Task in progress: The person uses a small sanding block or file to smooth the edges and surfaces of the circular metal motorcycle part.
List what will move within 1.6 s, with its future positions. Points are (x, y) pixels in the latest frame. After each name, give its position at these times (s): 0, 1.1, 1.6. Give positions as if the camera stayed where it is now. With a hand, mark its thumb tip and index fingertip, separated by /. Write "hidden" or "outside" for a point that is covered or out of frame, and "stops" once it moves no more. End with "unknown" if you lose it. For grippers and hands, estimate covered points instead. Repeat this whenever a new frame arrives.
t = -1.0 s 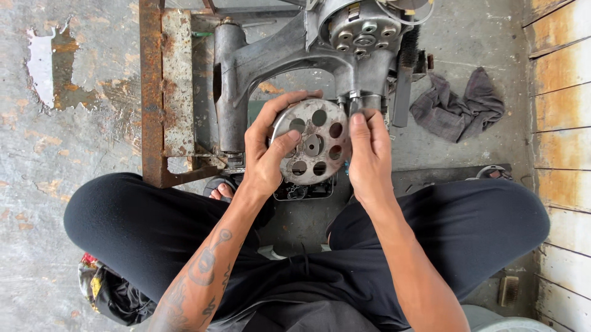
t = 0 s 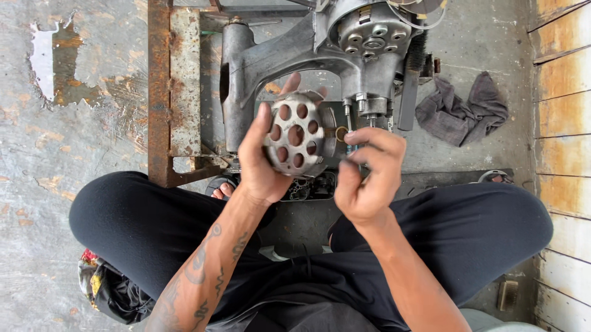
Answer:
left hand: (262, 111)/(297, 79) (284, 136)/(309, 86) (280, 130)/(310, 85)
right hand: (348, 160)/(351, 162) (304, 161)/(303, 161) (302, 166)/(303, 159)

